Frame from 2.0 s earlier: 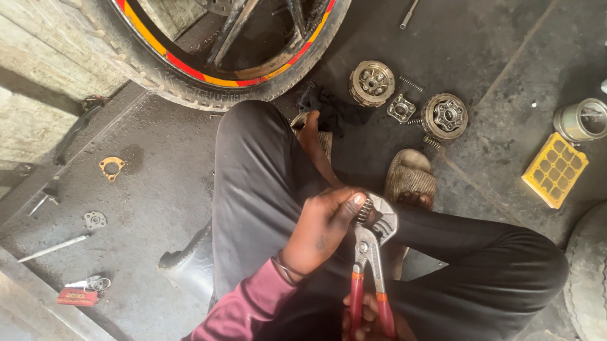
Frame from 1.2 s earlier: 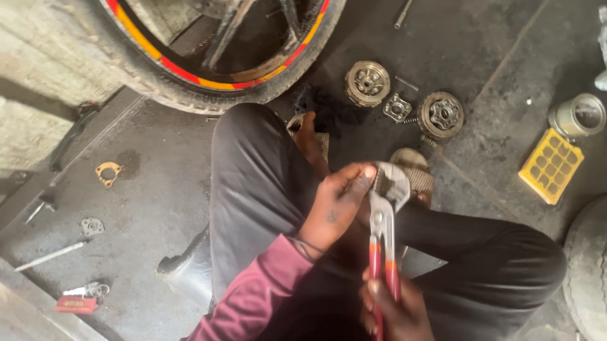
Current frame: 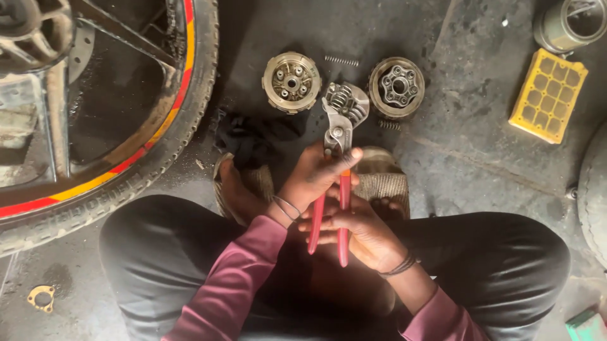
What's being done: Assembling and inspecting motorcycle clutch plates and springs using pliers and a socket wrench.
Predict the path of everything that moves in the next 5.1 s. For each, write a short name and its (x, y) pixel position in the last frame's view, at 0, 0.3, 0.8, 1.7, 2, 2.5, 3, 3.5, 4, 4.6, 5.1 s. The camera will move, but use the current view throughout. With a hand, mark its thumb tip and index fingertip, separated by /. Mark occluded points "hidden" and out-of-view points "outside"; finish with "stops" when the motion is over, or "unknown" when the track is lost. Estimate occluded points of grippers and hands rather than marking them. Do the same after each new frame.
red-handled slip-joint pliers: (336, 170) (350, 154) (350, 145) (342, 154) (337, 153) (317, 167) (312, 170) (308, 182) (300, 181) (340, 179) (356, 158)
short steel clutch spring: (340, 99) (356, 88) (357, 73) (339, 81) (333, 79) (295, 98) (297, 98) (241, 73) (285, 97) hidden hidden
left hand: (357, 153)/(351, 158) (361, 154)/(355, 157) (349, 138)/(360, 144) (336, 127)/(353, 138) (323, 115)/(346, 126) (275, 84)/(301, 81) (295, 104)/(298, 87) (240, 70)/(259, 61) (276, 83)/(301, 83) (302, 132)/(309, 135) (304, 126)/(311, 129)
right hand: (330, 219)/(315, 206) (343, 202)/(338, 183) (374, 166)/(320, 196) (341, 180)/(328, 197) (339, 186)/(326, 206) (331, 201)/(316, 220) (323, 211)/(300, 208) (320, 248)/(299, 208) (311, 256)/(284, 228) (335, 248)/(317, 223) (351, 232)/(323, 222)

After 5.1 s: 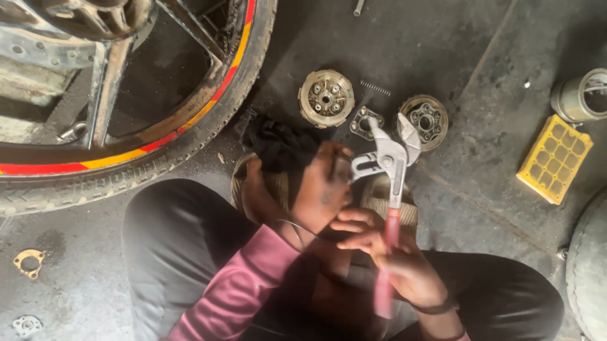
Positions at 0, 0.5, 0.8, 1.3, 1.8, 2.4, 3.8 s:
red-handled slip-joint pliers: (392, 194) (394, 212) (393, 216) (381, 228) (361, 238) (347, 241) (343, 241)
short steel clutch spring: hidden hidden hidden (339, 156) (369, 167) (362, 178) (352, 172)
left hand: (344, 153)/(348, 155) (352, 160)/(350, 156) (359, 169)/(359, 164) (347, 146)/(346, 132) (378, 156)/(392, 152) (366, 170)/(375, 169) (351, 162)/(361, 164)
right hand: (380, 266)/(350, 249) (380, 236)/(375, 202) (380, 238)/(366, 203) (376, 267)/(361, 195) (361, 281)/(336, 214) (356, 284)/(333, 211) (347, 239)/(323, 207)

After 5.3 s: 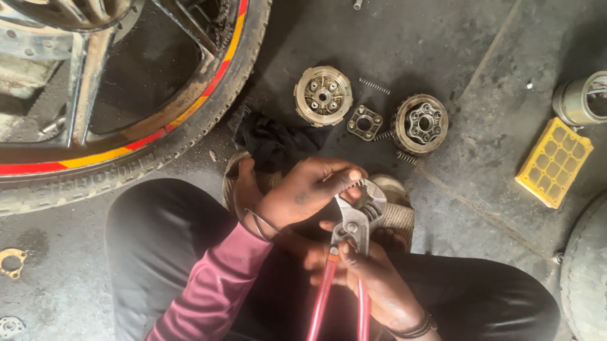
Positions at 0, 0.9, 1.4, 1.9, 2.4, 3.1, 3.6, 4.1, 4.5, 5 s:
red-handled slip-joint pliers: (347, 256) (384, 235) (363, 240) (432, 230) (427, 218) (414, 212) stops
short steel clutch spring: (355, 184) hidden hidden hidden (354, 164) (350, 153) (364, 179) stops
short steel clutch spring: (383, 135) (383, 135) (383, 135) (383, 135) (383, 135) (380, 150) (378, 182) stops
left hand: (356, 176)/(364, 179) (377, 221)/(370, 220) (340, 216)/(334, 226) (336, 198)/(342, 183) (351, 175)/(350, 157) (344, 159)/(347, 152) (355, 182)/(365, 171) (359, 177)/(367, 165) stops
right hand: (351, 246)/(325, 230) (389, 209)/(369, 204) (353, 211)/(347, 219) (435, 211)/(421, 207) (433, 215)/(427, 212) (380, 159)/(378, 146) (384, 192)/(381, 171) (386, 189)/(381, 171) stops

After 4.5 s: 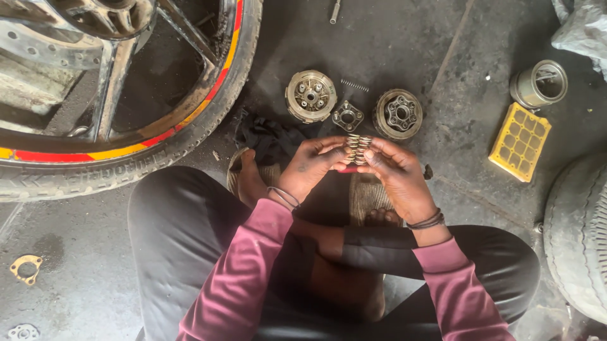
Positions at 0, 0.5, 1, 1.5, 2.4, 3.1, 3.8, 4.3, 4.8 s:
short steel clutch spring: (363, 150) (364, 150) (364, 150) (363, 148) (362, 150) (365, 152) (340, 159) (330, 96) (322, 103)
left hand: (345, 149)/(352, 141) (343, 149)/(352, 143) (343, 148)/(353, 142) (343, 146)/(353, 142) (344, 148)/(353, 144) (348, 155)/(355, 142) (334, 160)/(334, 155) (312, 117)/(309, 107) (306, 110)/(304, 98)
right hand: (369, 155)/(363, 143) (370, 153)/(361, 142) (371, 152)/(361, 141) (372, 149)/(360, 140) (368, 152)/(357, 142) (370, 158)/(361, 143) (347, 167)/(342, 156) (333, 103)/(334, 88) (327, 105)/(321, 97)

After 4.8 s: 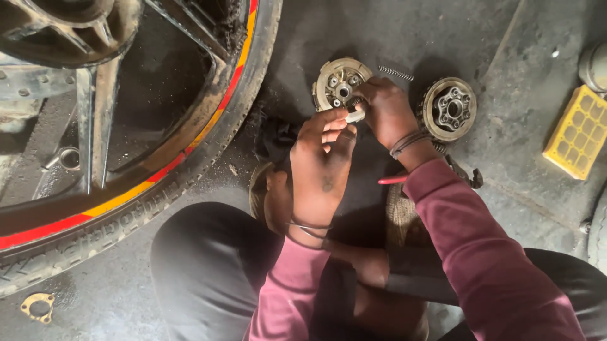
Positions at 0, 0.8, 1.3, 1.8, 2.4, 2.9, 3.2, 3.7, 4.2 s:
square metal clutch lifter plate: (386, 120) (386, 120) (387, 114) (403, 115) (389, 133) (393, 132) stops
left hand: (347, 131)/(343, 114) (345, 127)/(339, 112) (345, 126)/(338, 111) (340, 125)/(334, 111) (319, 186)/(312, 180) (356, 191)/(345, 175) (359, 196)/(350, 188) (324, 86)/(335, 76) (347, 74)/(357, 63)
right hand: (360, 103)/(354, 94) (370, 109)/(367, 70) (372, 138)/(393, 90) (388, 137)/(409, 94) (377, 154)/(390, 115) (377, 151)/(394, 113) stops

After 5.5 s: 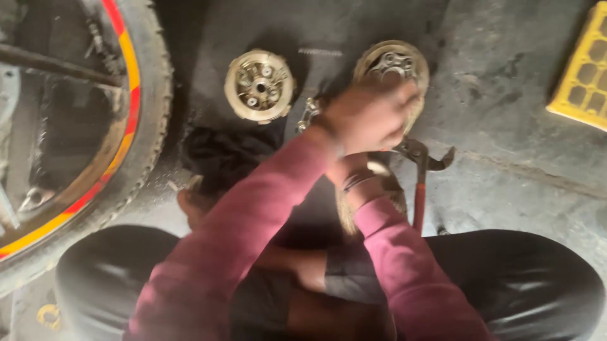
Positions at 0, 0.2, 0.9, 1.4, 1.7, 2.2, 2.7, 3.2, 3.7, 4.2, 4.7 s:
short steel clutch spring: (289, 96) (268, 89) (249, 96) hidden hidden hidden hidden hidden hidden hidden hidden
square metal clutch lifter plate: (315, 116) (320, 122) (319, 123) (328, 112) (303, 127) (138, 101) (91, 114) (71, 109) (125, 153) (107, 229) (96, 254)
black cloth rag: (230, 153) (230, 153) (230, 153) (230, 153) (230, 153) (230, 153) (227, 141) (340, 156) (279, 180) stops
left hand: (401, 126)/(414, 104) (258, 89)/(269, 65) (249, 106)/(250, 100) (233, 98)/(228, 87) (280, 113)/(287, 107) (97, 100)/(118, 85) (44, 112)/(58, 95) (26, 98)/(35, 89) (98, 153)/(96, 133) (72, 209)/(94, 192) (35, 256)/(58, 251)
right hand: (318, 133)/(325, 107) (318, 142)/(323, 103) (318, 145)/(321, 104) (321, 133)/(330, 86) (303, 152)/(307, 94) (357, 111)/(359, 66) (234, 151)/(211, 129) (346, 217)/(349, 198) (406, 244)/(414, 214) (509, 295)/(505, 273) (423, 268)/(428, 250)

